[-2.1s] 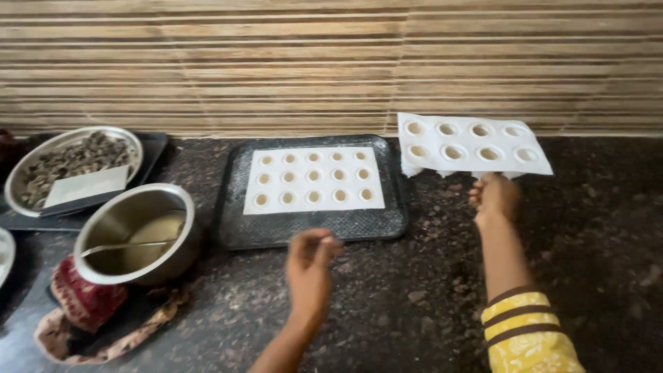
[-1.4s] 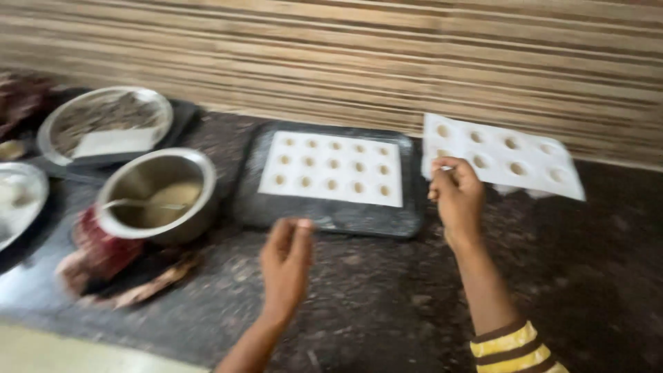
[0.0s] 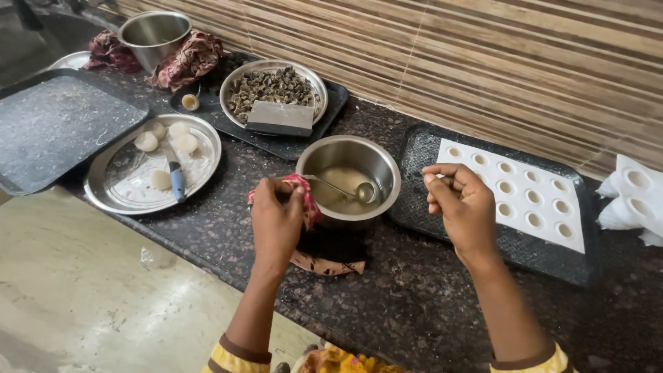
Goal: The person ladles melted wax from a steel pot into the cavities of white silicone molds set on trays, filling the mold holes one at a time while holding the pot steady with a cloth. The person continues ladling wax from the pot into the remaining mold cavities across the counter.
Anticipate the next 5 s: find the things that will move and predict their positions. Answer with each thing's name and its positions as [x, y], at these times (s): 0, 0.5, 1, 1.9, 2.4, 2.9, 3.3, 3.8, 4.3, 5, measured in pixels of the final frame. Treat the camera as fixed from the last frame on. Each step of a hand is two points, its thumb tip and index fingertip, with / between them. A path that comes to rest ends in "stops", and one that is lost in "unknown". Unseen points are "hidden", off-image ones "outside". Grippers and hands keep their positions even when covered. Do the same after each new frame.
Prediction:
steel pot with melted wax: [348, 180] [348, 180] [349, 175] [351, 180] [360, 167] [368, 137] [364, 132] [347, 176] [446, 248] outside
pink, red and black patterned cloth: [321, 240] [328, 240] [333, 231] [317, 233] [331, 227] [329, 202] [332, 195] [307, 222] [357, 257] [649, 321]
left hand: [299, 187]/[286, 190] [313, 190]/[280, 199] [310, 187]/[299, 191] [311, 182]/[280, 185] [328, 175]/[286, 177] [333, 138]/[296, 146] [326, 132]/[310, 136] [297, 169]/[286, 167] [360, 220]/[349, 212] outside/[649, 240]
right hand: [427, 179]/[423, 173] [435, 174]/[430, 170] [453, 177]/[449, 172] [466, 184]/[461, 178] [467, 188]/[463, 183] [476, 187]/[473, 182] [493, 185]/[489, 180] [499, 201]/[494, 195] [615, 216]/[606, 207] outside

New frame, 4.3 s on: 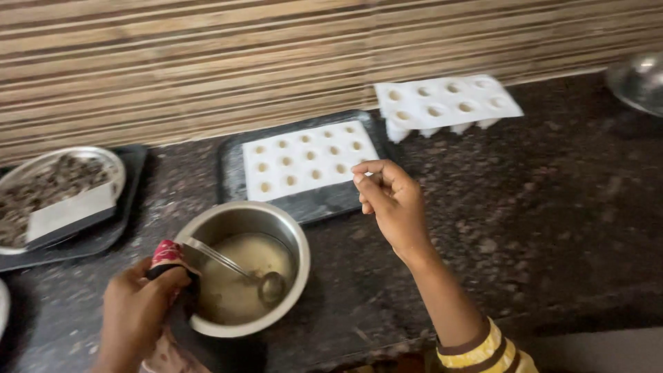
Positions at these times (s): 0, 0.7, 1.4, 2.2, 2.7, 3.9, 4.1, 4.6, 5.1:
steel pot with melted wax: [242, 268] [482, 180] [506, 196] [499, 195] [493, 190] [490, 184] [488, 183] [496, 185] [496, 184]
pink, red and black patterned cloth: [174, 316] [433, 244] [466, 243] [465, 249] [462, 252] [475, 266] [473, 268] [478, 269] [480, 267]
small steel ladle: [240, 269] [240, 269] [480, 196] [489, 205] [489, 202] [483, 181] [489, 177] [522, 167] [534, 159]
left hand: [180, 274]/[174, 269] [443, 173]/[436, 173] [467, 180]/[449, 177] [462, 184]/[450, 184] [456, 183]/[439, 180] [452, 211]/[425, 202] [450, 213]/[424, 203] [452, 213]/[425, 202] [454, 210]/[425, 196]
right hand: [360, 177]/[355, 173] [593, 142]/[588, 136] [495, 161]/[482, 163] [513, 166]/[506, 167] [517, 169]/[516, 171] [506, 155]/[503, 150] [512, 154]/[509, 148] [555, 140]/[552, 130] [569, 129]/[565, 120]

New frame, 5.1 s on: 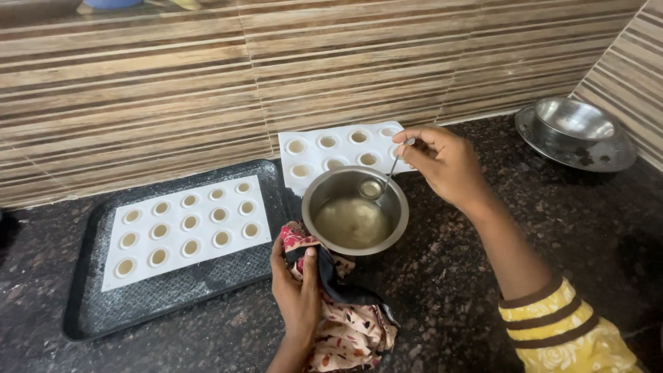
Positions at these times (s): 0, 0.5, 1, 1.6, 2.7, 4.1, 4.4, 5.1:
pink, red and black patterned cloth: [342, 309] [340, 303] [333, 297] stops
small steel ladle: [385, 180] [397, 160] [420, 131] [410, 137] [408, 151] [357, 202] [347, 200] [336, 232]
right hand: [400, 153]/[397, 143] [413, 122]/[409, 115] [429, 101]/[427, 95] [404, 123]/[403, 115] [407, 189]/[396, 178] [360, 210]/[356, 198] [347, 206]/[341, 193] [326, 229]/[317, 212]

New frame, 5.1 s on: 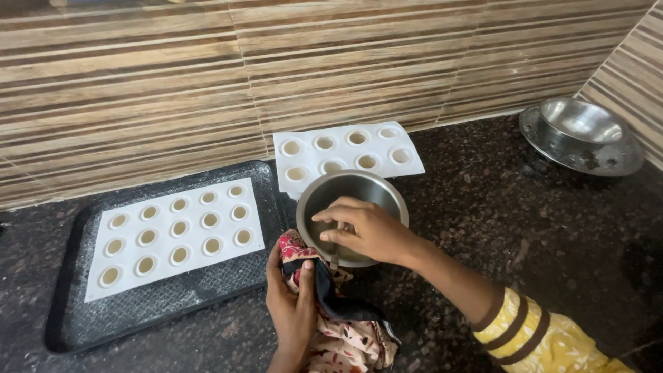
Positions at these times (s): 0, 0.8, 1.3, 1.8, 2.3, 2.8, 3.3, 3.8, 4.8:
small steel ladle: [337, 247] [334, 233] [334, 233] [346, 215] [348, 211] [369, 195] [384, 180] [391, 171] [417, 140]
right hand: [325, 239]/[316, 220] [375, 236]/[365, 226] [348, 248]/[344, 239] [353, 199]/[356, 184] [358, 191]/[359, 184] [379, 170]/[378, 164] [391, 149]/[389, 144] [400, 139]/[398, 135] [419, 118]/[420, 115]

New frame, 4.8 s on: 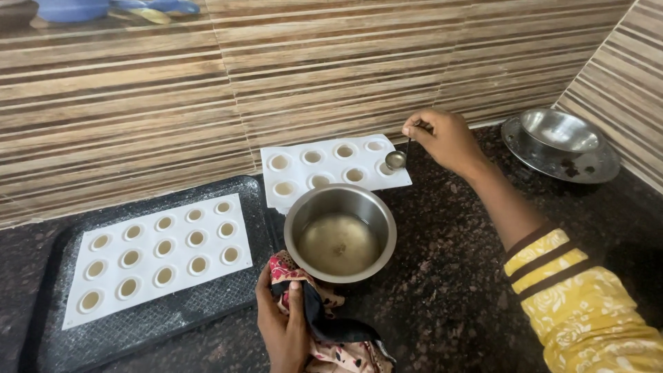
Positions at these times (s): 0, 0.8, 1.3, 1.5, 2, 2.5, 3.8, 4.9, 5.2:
small steel ladle: [403, 152] [367, 170] [388, 163] [408, 141] [349, 212] [334, 221] [392, 160] [388, 163] [393, 160]
right hand: [405, 130]/[406, 127] [363, 171]/[360, 166] [374, 158]/[373, 154] [403, 132]/[404, 126] [355, 198]/[351, 191] [338, 222]/[336, 214] [408, 124]/[404, 123] [382, 155]/[381, 146] [371, 176]/[365, 169]

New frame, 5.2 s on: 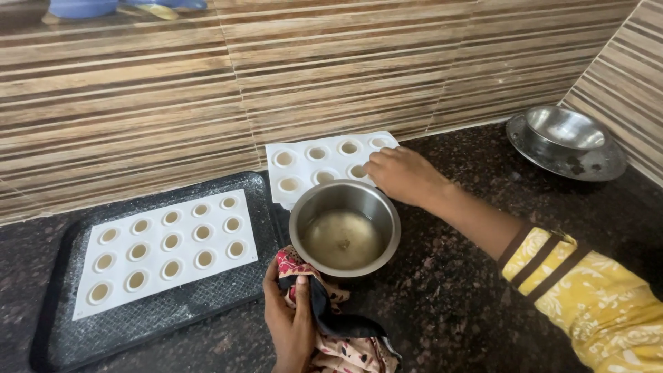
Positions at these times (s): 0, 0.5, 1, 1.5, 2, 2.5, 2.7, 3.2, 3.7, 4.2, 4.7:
small steel ladle: [395, 157] [404, 153] [364, 204] [346, 218] [355, 219] [384, 176] [398, 153] [405, 146] [387, 157] [389, 152] [392, 147]
right hand: [373, 173]/[368, 166] [407, 152]/[404, 148] [378, 191]/[373, 183] [350, 225]/[346, 216] [361, 206]/[357, 199] [404, 140]/[397, 138] [411, 118]/[409, 116] [405, 128]/[403, 123] [378, 152]/[377, 144] [353, 165]/[347, 165] [378, 126]/[379, 125]

